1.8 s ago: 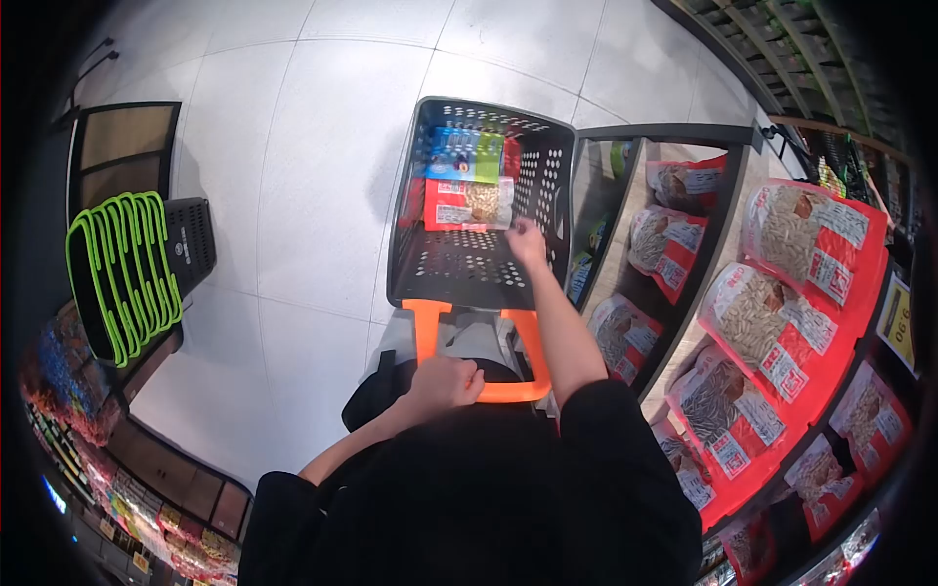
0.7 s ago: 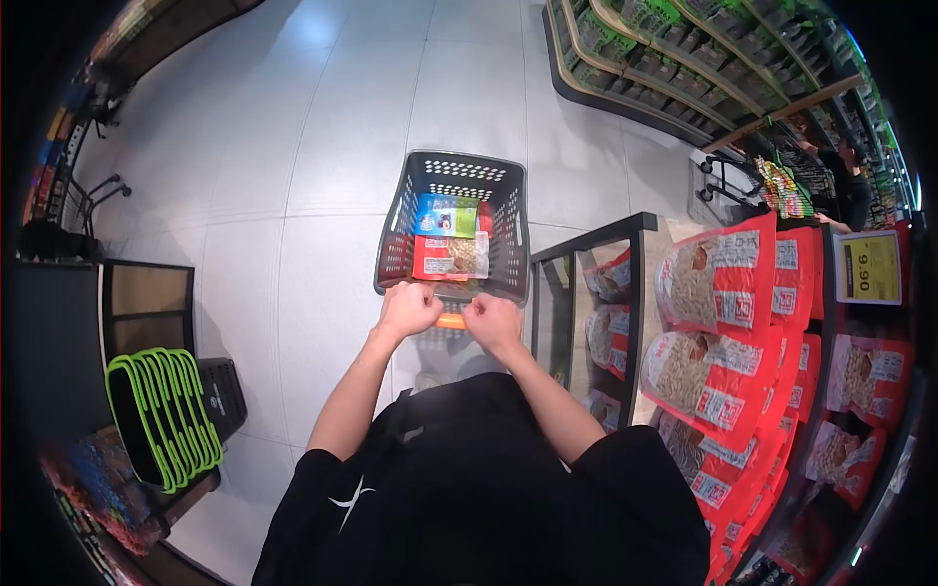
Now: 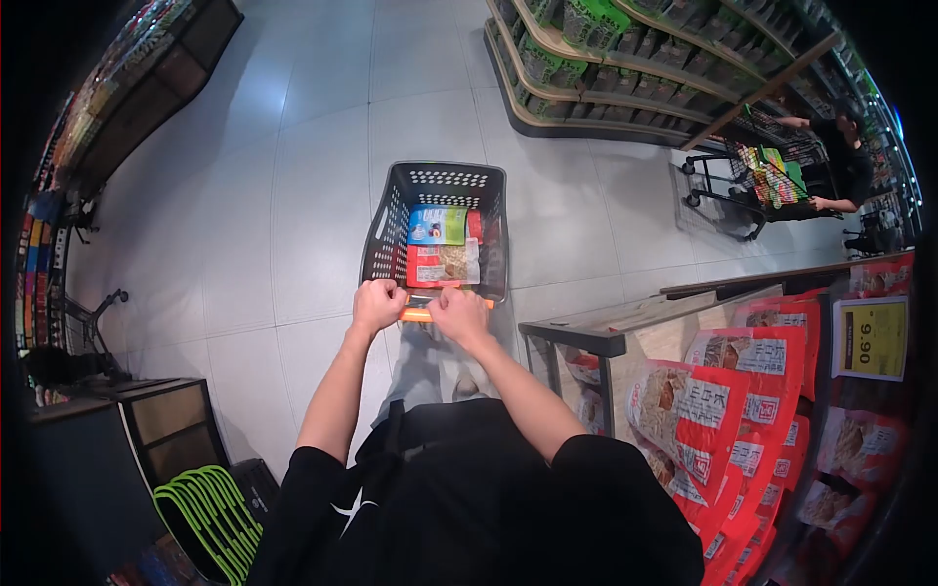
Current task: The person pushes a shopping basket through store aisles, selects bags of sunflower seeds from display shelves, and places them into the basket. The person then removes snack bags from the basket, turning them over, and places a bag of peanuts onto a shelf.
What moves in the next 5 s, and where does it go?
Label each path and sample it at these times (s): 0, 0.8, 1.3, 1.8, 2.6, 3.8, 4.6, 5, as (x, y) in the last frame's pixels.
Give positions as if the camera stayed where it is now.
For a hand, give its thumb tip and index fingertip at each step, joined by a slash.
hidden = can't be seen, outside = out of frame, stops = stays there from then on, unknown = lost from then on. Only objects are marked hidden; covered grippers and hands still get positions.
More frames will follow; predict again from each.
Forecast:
black shopping basket with orange handle: (440, 237) (430, 115) (429, 64) (436, 38) (431, 17) outside stops
green bag of sunflower seeds: hidden (589, 18) (589, 18) (589, 18) (589, 18) outside outside outside
left hand: (400, 291)/(394, 299) (423, 105)/(417, 115) (411, 44)/(406, 51) (416, 12)/(412, 18) outside outside outside outside
right hand: (438, 301)/(447, 306) (453, 103)/(461, 110) (435, 40)/(441, 47) (437, 7)/(442, 12) outside outside outside outside

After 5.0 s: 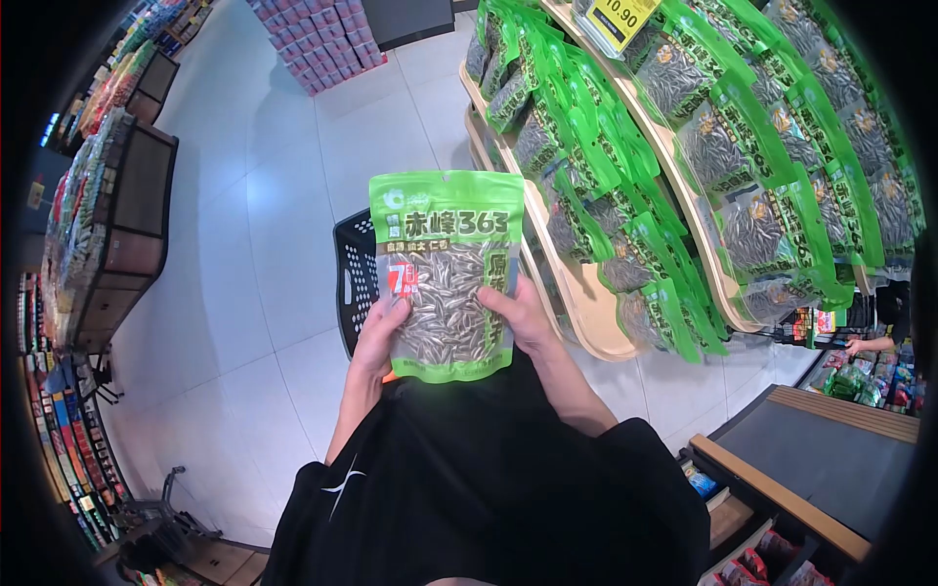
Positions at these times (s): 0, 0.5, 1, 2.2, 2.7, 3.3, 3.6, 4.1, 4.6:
green bag of sunflower seeds: (447, 275) (459, 236) (495, 238) (549, 287) (610, 289) (611, 279) (598, 268) (516, 210) (475, 202)
left hand: (406, 301)/(418, 279) (428, 277)/(427, 244) (440, 247)/(459, 228) (494, 280)/(513, 267) (566, 263)/(576, 263) (582, 287)/(586, 267) (558, 266)/(554, 223) (484, 247)/(501, 220) (401, 208)/(447, 202)
right hand: (481, 290)/(472, 271) (488, 250)/(482, 235) (502, 253)/(508, 240) (533, 310)/(550, 292) (642, 324)/(635, 302) (630, 314)/(628, 291) (601, 295)/(607, 275) (499, 269)/(527, 239) (493, 245)/(513, 224)

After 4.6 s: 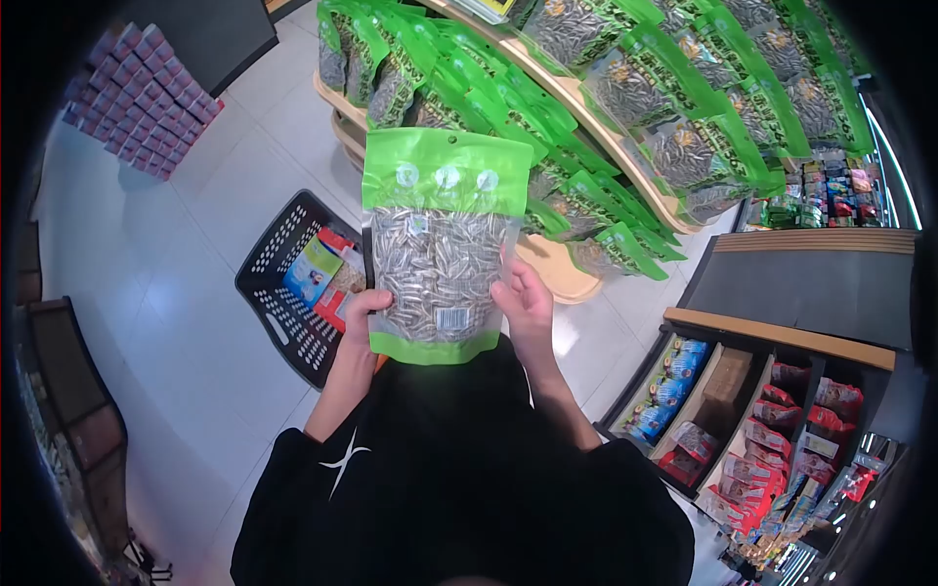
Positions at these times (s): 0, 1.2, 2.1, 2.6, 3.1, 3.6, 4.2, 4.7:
green bag of sunflower seeds: (443, 246) (421, 235) (400, 259) (341, 291) (326, 300) (335, 280) stops
green bag of sunflower seeds: (545, 208) (545, 208) (545, 208) (545, 208) (545, 208) (545, 208) (539, 182) (597, 204)
left hand: (383, 295)/(417, 261) (415, 293)/(416, 262) (378, 292)/(395, 268) (314, 302)/(330, 294) (319, 294)/(323, 291) (346, 309)/(349, 305) (447, 222)/(443, 194) (505, 187)/(503, 178)
right hand: (493, 290)/(496, 258) (481, 294)/(478, 267) (444, 309)/(465, 268) (388, 313)/(351, 297) (396, 299)/(388, 268) (435, 305)/(438, 288) (531, 231)/(562, 219) (542, 232)/(547, 233)

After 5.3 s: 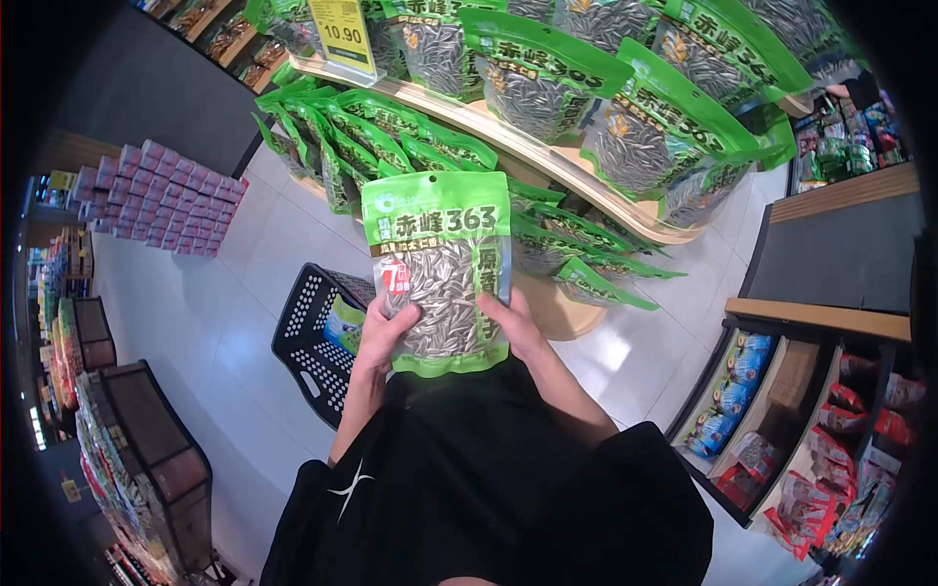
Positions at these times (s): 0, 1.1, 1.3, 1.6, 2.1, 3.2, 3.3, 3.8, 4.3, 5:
green bag of sunflower seeds: (440, 272) (452, 265) (449, 261) (447, 256) (440, 255) (449, 261) (447, 260) (446, 260) (448, 259) (455, 260)
left hand: (420, 308)/(416, 280) (428, 313)/(433, 284) (421, 306)/(427, 278) (421, 303)/(426, 273) (418, 304)/(421, 271) (412, 309)/(419, 290) (411, 308)/(416, 289) (400, 301)/(413, 287) (384, 289)/(412, 281) (407, 297)/(424, 290)
right hand: (477, 293)/(469, 276) (487, 301)/(477, 278) (482, 297)/(473, 273) (479, 289)/(470, 266) (474, 280)/(469, 259) (492, 278)/(475, 261) (488, 278)/(473, 259) (485, 281)/(470, 263) (487, 281)/(471, 262) (465, 272)/(508, 221)

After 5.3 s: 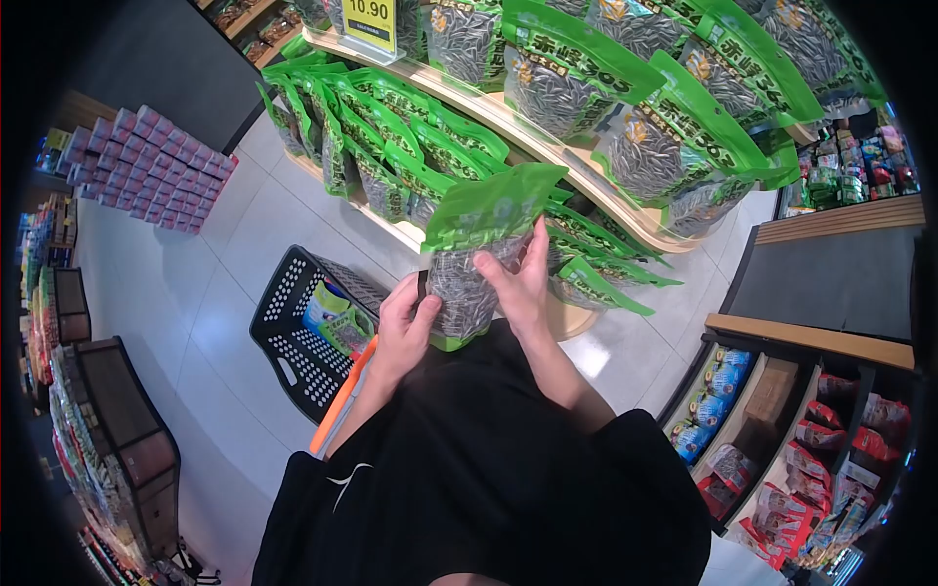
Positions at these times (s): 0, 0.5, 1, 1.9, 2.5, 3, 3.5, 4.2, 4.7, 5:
green bag of sunflower seeds: (476, 253) (453, 251) (459, 253) (448, 239) (379, 233) (318, 267) (208, 273) (158, 354) (239, 348) (232, 346)
left hand: (438, 296)/(443, 282) (394, 278)/(418, 276) (390, 271)/(420, 267) (410, 282)/(414, 267) (366, 274)/(366, 257) (335, 314)/(327, 302) (310, 333)/(314, 330) (279, 348)/(287, 346) (328, 351)/(333, 350) (344, 368)/(345, 364)
right hand: (477, 257)/(532, 209) (500, 253)/(528, 211) (503, 257)/(495, 247) (503, 252)/(505, 225) (449, 319)/(446, 256) (408, 313)/(395, 273) (353, 305)/(359, 272) (290, 326)/(305, 326) (321, 358)/(334, 341) (322, 360)/(330, 346)

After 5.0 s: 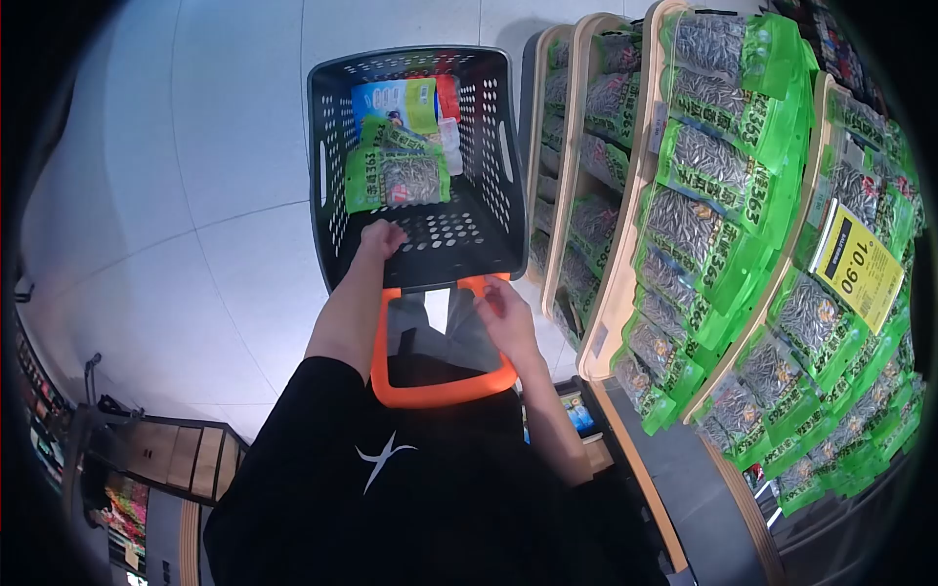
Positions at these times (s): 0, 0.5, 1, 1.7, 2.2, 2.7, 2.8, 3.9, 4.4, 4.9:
black shopping basket with orange handle: (418, 168) (418, 168) (420, 143) (391, 77) outside outside outside outside (427, 55) (425, 75)
left hand: (392, 225)/(395, 221) (424, 324)/(430, 323) (425, 354)/(405, 349) (428, 251)/(415, 258) (346, 81)/(329, 110) outside unknown
right hand: (476, 299)/(487, 279) (487, 375)/(494, 373) (476, 335)/(484, 341) (508, 218)/(517, 225) (440, 50)/(450, 69) outside outside unknown

